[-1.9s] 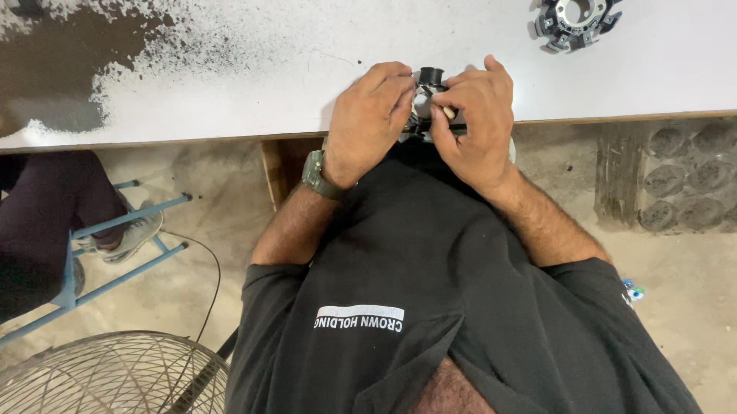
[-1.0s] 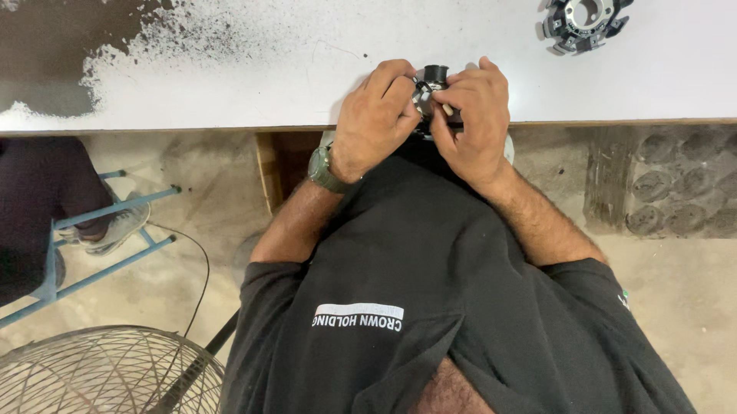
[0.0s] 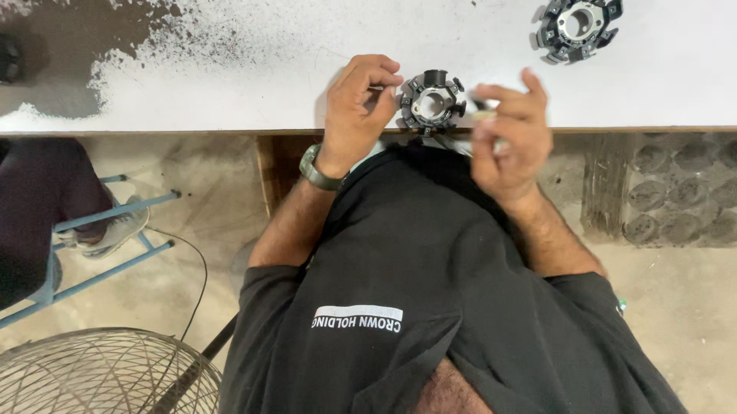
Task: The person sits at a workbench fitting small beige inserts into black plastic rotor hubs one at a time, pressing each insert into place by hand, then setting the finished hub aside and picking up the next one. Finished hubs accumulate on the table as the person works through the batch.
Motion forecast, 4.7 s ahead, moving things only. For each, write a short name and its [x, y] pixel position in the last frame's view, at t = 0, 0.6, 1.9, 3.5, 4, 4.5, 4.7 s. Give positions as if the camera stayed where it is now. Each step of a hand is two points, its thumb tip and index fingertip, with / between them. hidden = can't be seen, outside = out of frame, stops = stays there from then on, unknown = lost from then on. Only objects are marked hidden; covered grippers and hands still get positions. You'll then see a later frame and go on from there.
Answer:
black rotor hub with metal centre: [432, 103] [427, 94] [623, 4] hidden hidden hidden hidden
small blade tool with beige handle: [484, 114] [514, 73] [516, 64] [502, 49] [501, 52] [496, 55] [494, 57]
black rotor hub with metal centre: [5, 60] [5, 60] [5, 60] hidden hidden [107, 28] [240, 43]
left hand: [390, 88]/[394, 82] [446, 133]/[428, 39] [390, 114]/[374, 61] unknown
right hand: [486, 115]/[488, 115] [499, 98]/[514, 83] [561, 32]/[610, 20] [511, 68]/[523, 54] [514, 71]/[520, 61] [505, 71]/[515, 63] [503, 73]/[512, 66]

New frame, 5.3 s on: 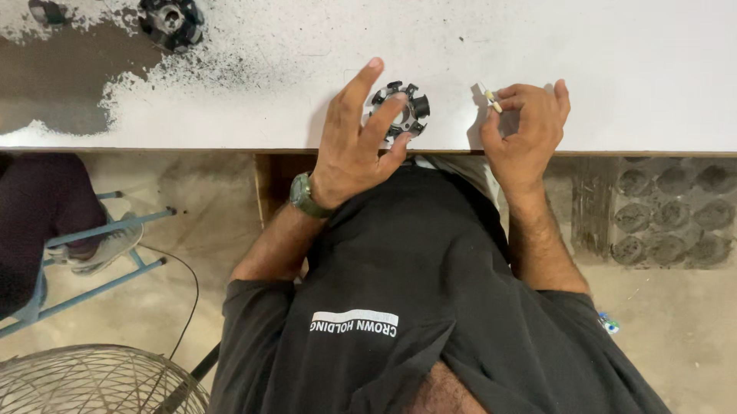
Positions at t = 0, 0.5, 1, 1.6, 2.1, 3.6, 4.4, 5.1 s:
small blade tool with beige handle: [488, 99] [491, 98] [430, 123] [430, 127] [429, 127] [430, 126] [438, 114] [439, 113]
black rotor hub with metal centre: [398, 113] [400, 115] [405, 114] [406, 116] [407, 117] [405, 117] [405, 118] [415, 120]
left hand: [406, 132]/[399, 95] [408, 124]/[402, 106] [406, 120]/[404, 110] [408, 128]/[405, 117] [407, 121]/[400, 119] [406, 116]/[399, 117] [406, 115]/[397, 100] [395, 114]/[398, 103]
right hand: [494, 113]/[503, 106] [490, 110]/[502, 96] [429, 132]/[440, 121] [429, 128]/[431, 119] [427, 130]/[432, 120] [427, 124]/[429, 116] [434, 116]/[441, 109] [434, 117]/[440, 108]

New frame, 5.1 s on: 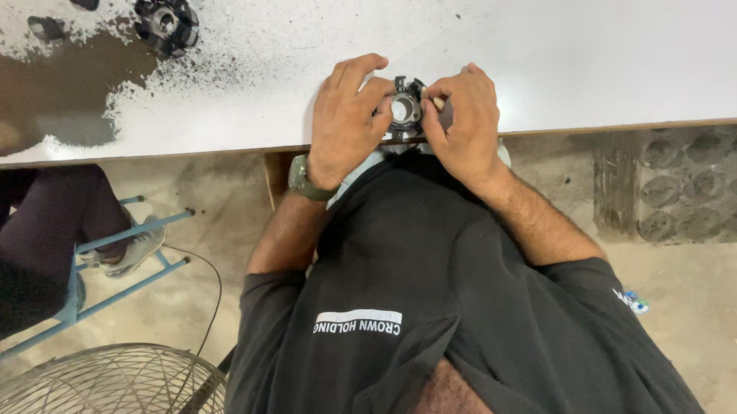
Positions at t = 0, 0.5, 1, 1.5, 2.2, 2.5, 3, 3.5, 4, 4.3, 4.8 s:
small blade tool with beige handle: [433, 99] [426, 113] [425, 113] [425, 117] [432, 106] [556, 42] [593, 48] [591, 49] [509, 93] [427, 110] [427, 114]
black rotor hub with metal centre: [402, 109] [404, 114] [404, 115] [404, 117] [407, 113] [536, 45] [602, 21] stops
black rotor hub with metal centre: [166, 23] [166, 23] [166, 23] [166, 23] [166, 23] [196, 41] [236, 66] [383, 112] [393, 106] stops
left hand: [388, 103]/[389, 91] [394, 100]/[394, 90] [393, 103]/[392, 94] [386, 114]/[385, 104] [368, 102]/[357, 90] unknown
right hand: [428, 102]/[432, 93] [424, 115]/[429, 108] [422, 115]/[424, 108] [420, 118]/[424, 111] [433, 110]/[435, 104] [550, 55]/[559, 46] [589, 70]/[601, 55] [587, 56]/[603, 49] [510, 98]/[524, 88] [427, 115]/[432, 103] [423, 113]/[426, 104]

